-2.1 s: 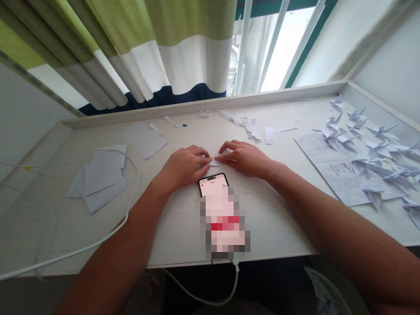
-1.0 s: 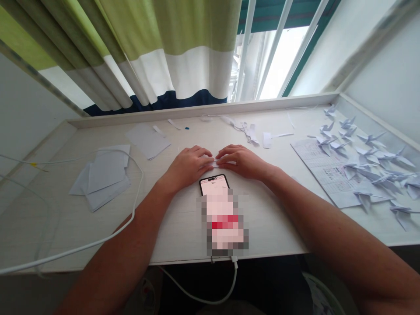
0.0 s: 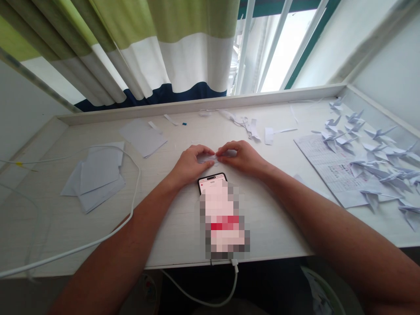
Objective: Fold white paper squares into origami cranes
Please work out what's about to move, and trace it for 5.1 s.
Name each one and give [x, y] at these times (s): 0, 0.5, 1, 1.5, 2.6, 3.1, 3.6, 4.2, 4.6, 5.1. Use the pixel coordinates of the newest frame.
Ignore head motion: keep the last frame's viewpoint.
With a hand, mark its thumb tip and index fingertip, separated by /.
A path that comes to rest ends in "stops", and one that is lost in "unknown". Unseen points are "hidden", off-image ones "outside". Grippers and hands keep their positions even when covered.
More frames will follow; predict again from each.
partly folded white paper crane: [215, 157] [215, 158] [215, 158] [218, 157] [217, 156] [216, 148] [216, 152] [217, 153] [215, 152] [215, 158]
left hand: [213, 161]/[214, 154] [214, 157]/[216, 158] [214, 159]/[216, 158] [213, 159]/[216, 158] [213, 159]/[215, 150] [220, 150]/[216, 154] [226, 157]/[218, 159] [227, 159]/[217, 159] [221, 155]/[218, 154] [224, 158]/[220, 160]
right hand: [220, 157]/[216, 157] [220, 157]/[215, 157] [216, 159]/[215, 157] [224, 152]/[219, 152] [226, 156]/[221, 156] [220, 147]/[218, 142] [216, 149]/[219, 155] [220, 148]/[219, 157] [223, 150]/[213, 145] [221, 158]/[218, 161]

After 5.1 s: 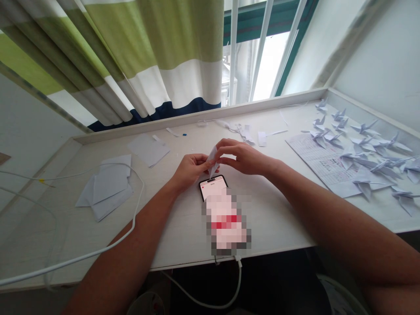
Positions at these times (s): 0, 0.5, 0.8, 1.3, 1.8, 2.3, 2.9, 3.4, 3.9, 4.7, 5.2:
left hand: [220, 160]/[218, 163] [221, 161]/[219, 159] [219, 164]/[218, 161] [214, 164]/[216, 160] [211, 164]/[214, 166] [212, 162]/[211, 156] [212, 162]/[211, 154] [212, 163]/[212, 162] [211, 163]/[212, 167] [212, 162]/[211, 163] [213, 163]/[212, 162]

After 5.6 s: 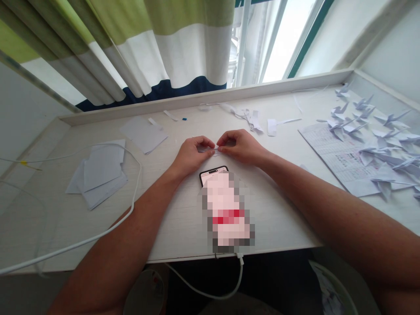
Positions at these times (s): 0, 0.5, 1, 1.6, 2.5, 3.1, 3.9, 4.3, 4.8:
left hand: [215, 151]/[215, 147] [214, 151]/[215, 142] [213, 150]/[211, 149] [224, 143]/[216, 141] [227, 145]/[220, 146] [226, 145]/[222, 148] [231, 151]/[223, 146] [229, 151]/[222, 145] [224, 145]/[222, 146]
right hand: [219, 149]/[218, 147] [221, 148]/[218, 146] [226, 137]/[225, 141] [220, 133]/[222, 138] [223, 138]/[220, 133] [219, 142]/[220, 147] [219, 140]/[223, 148] [219, 140]/[222, 148] [220, 138]/[222, 145]

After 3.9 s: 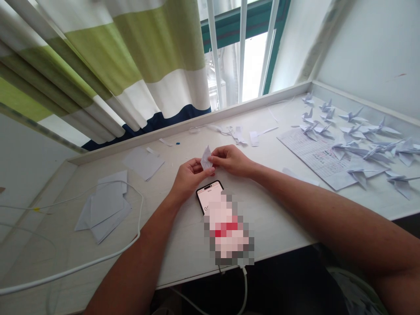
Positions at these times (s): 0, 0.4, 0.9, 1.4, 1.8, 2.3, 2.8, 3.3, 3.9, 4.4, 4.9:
partly folded white paper crane: [207, 159] [206, 159] [207, 159] [206, 163] [206, 162] [205, 162] [203, 159] [200, 160] stops
left hand: [217, 167]/[212, 163] [216, 167]/[211, 163] [211, 163]/[211, 163] [211, 163]/[211, 169] [208, 162]/[211, 168] [216, 169]/[212, 166] [204, 158]/[206, 163] [202, 157]/[205, 164] [200, 153]/[203, 157] stops
right hand: [207, 159]/[213, 165] [207, 159]/[212, 165] [207, 157]/[210, 163] [206, 160]/[210, 167] [206, 165]/[210, 167] [206, 162]/[211, 167] [203, 168]/[206, 155] [204, 164]/[201, 165] [206, 160]/[207, 159] [207, 156]/[210, 161] [204, 157]/[206, 159]

